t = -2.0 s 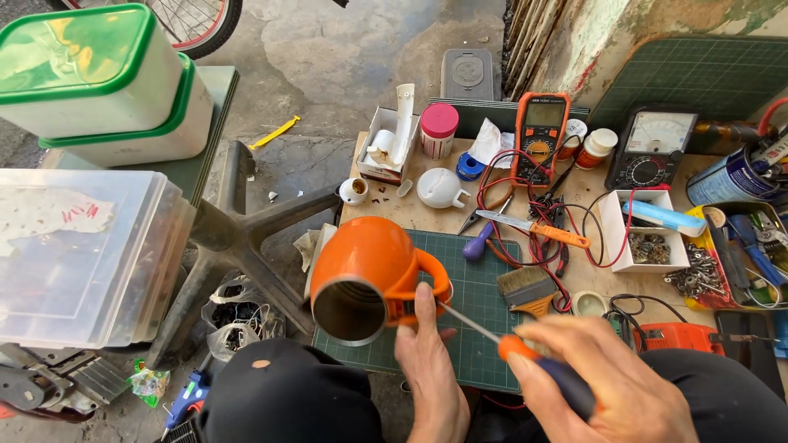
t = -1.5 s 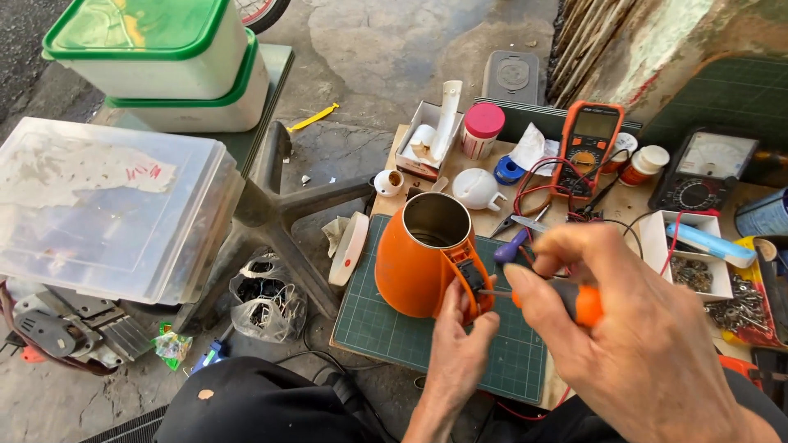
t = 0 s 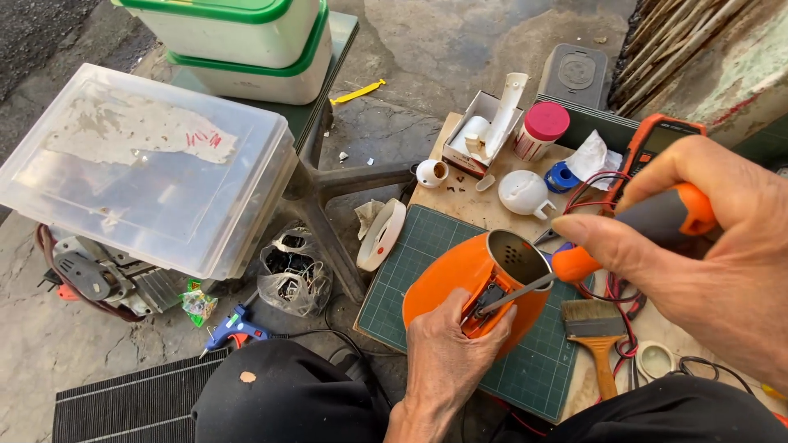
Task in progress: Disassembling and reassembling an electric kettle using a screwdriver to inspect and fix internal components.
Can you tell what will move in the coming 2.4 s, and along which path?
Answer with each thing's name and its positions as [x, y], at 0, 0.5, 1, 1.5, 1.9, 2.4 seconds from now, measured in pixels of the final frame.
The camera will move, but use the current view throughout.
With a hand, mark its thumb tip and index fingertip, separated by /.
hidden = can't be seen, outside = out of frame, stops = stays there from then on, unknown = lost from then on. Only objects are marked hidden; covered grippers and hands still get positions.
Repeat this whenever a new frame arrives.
orange and blue screwdriver: [589, 258] [591, 257] [593, 264] [602, 268] [623, 240] [505, 226]
left hand: [508, 311]/[482, 319] [515, 310]/[485, 318] [509, 308]/[477, 322] [508, 311]/[487, 308] [497, 315]/[468, 315] [465, 264]/[459, 295]
right hand: [567, 223]/[631, 227] [582, 229]/[620, 217] [600, 252]/[615, 228] [614, 249]/[636, 221] [678, 231]/[678, 208] [502, 253]/[510, 239]

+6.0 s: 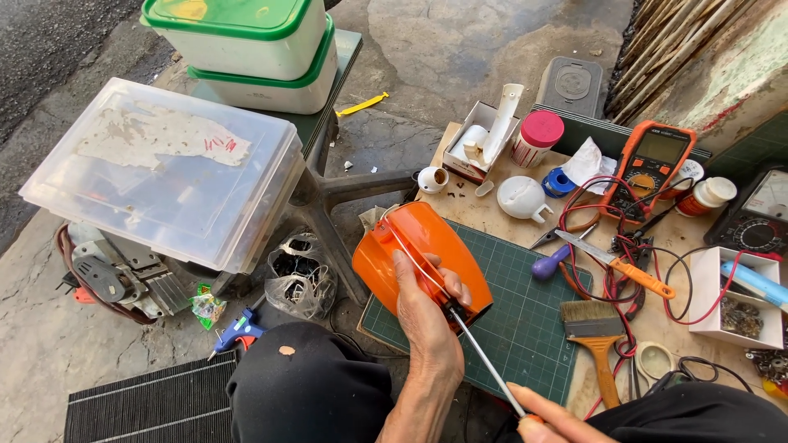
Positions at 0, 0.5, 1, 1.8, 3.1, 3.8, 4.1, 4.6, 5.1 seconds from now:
orange electric kettle: [421, 265] [422, 265] [427, 269] [423, 269] [421, 300] stops
orange and blue screwdriver: hidden [530, 404] [562, 402] [592, 378] [602, 329] [608, 319] [607, 316] [612, 323] [607, 333]
left hand: [396, 255]/[443, 262] [397, 260]/[444, 268] [410, 261]/[455, 264] [411, 258]/[455, 259] [410, 256]/[433, 256] [408, 257]/[433, 257] [406, 257]/[433, 257] [415, 259]/[442, 259] [427, 265]/[453, 263]

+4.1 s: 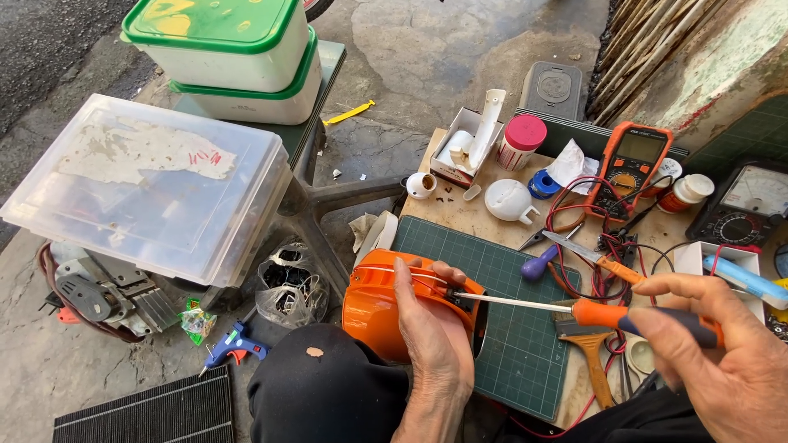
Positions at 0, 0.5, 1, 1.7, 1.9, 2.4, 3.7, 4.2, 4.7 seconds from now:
orange electric kettle: [409, 308] [410, 308] [415, 306] [417, 309] [418, 311] [414, 310] [423, 296] stops
orange and blue screwdriver: [591, 313] [596, 320] [592, 329] [605, 339] [602, 344] [608, 347] [597, 367] stops
left hand: [393, 263]/[420, 263] [401, 265]/[429, 264] [414, 271]/[440, 267] [415, 272]/[441, 268] [417, 277]/[446, 272] [412, 279]/[440, 272] [431, 280]/[463, 277] [423, 274]/[454, 271] [415, 272]/[444, 269]
right hand: [644, 313]/[636, 296] [635, 340]/[613, 287] [544, 327]/[572, 337] [541, 322]/[572, 336] [517, 326]/[557, 356] [519, 338]/[556, 345] [520, 341]/[540, 361] [617, 378]/[631, 406] [601, 389]/[609, 364]

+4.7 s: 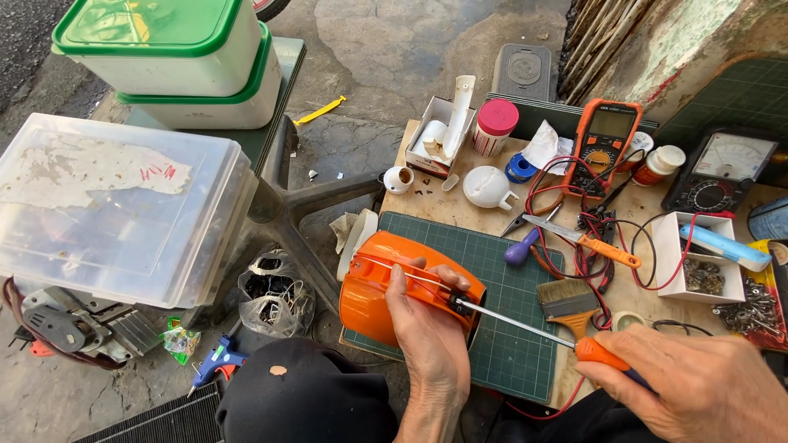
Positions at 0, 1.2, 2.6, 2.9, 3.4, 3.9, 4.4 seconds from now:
orange electric kettle: [408, 293] [415, 305] [484, 297] [484, 311] [458, 332] [466, 316] [447, 315]
orange and blue screwdriver: [586, 349] [569, 294] [555, 267] [466, 245] [392, 279] [429, 252] [431, 278]
left hand: [392, 271]/[422, 265] [361, 277]/[394, 269] [389, 266]/[419, 263] [415, 280]/[425, 274] [386, 276]/[406, 288] [400, 297]/[392, 281] [399, 308]/[407, 301]
right hand: [587, 371]/[593, 345] [614, 289]/[622, 275] [568, 272]/[577, 226] [443, 236]/[444, 226] [368, 266]/[376, 263] [421, 239]/[413, 239] [421, 289]/[409, 272]

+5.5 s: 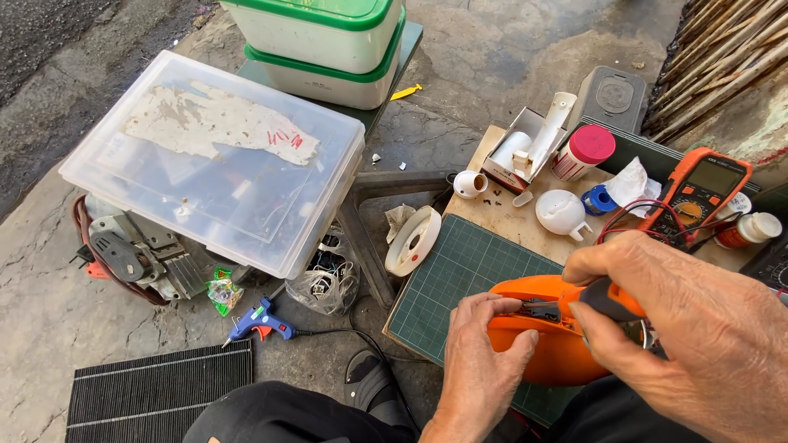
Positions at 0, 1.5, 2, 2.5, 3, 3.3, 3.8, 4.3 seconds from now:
orange electric kettle: [554, 330] [568, 338] [565, 337] [566, 338] [568, 341] [578, 341] [577, 337] [559, 330]
orange and blue screwdriver: [591, 295] [622, 300] [613, 301] [609, 298] [606, 306] [652, 315] [719, 280] [621, 257]
left hand: [529, 332]/[520, 308] [513, 311]/[510, 311] [514, 312]/[512, 313] [516, 315]/[514, 316] [521, 322]/[519, 309] [537, 348]/[533, 319] [536, 344]/[528, 322] [530, 342]/[520, 315]
right hand: [585, 302]/[572, 273] [621, 305]/[610, 276] [639, 306]/[583, 278] [623, 299]/[594, 266] [592, 302]/[587, 279] [680, 289]/[668, 271] [765, 345]/[738, 300] [621, 287]/[633, 265]

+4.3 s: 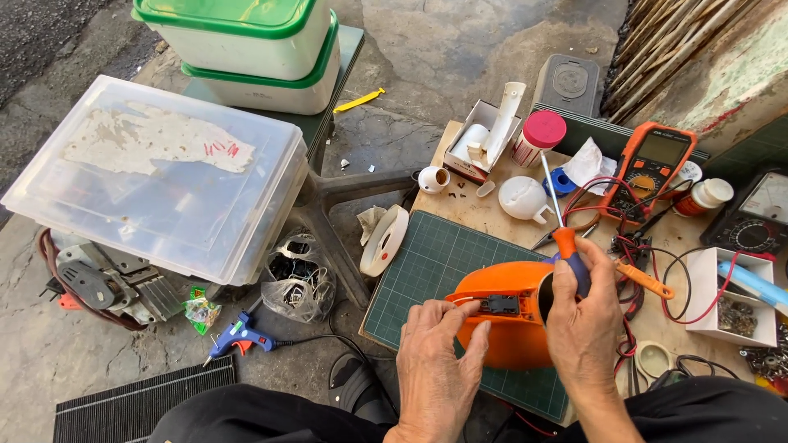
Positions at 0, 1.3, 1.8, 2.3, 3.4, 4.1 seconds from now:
orange electric kettle: [512, 314] [514, 315] [512, 314] [526, 318] [566, 325] [578, 315]
orange and blue screwdriver: [564, 236] [569, 255] [566, 247] [594, 243] [636, 258] [665, 290]
left hand: [485, 328]/[475, 303] [486, 321]/[485, 311] [488, 313]/[476, 296] [491, 312]/[479, 289] [506, 274]/[502, 277] [556, 245]/[569, 236]
right hand: [565, 265]/[577, 243] [564, 283]/[585, 264] [565, 276]/[588, 254] [598, 270]/[622, 253] [649, 287]/[659, 269] [676, 318]/[696, 308]

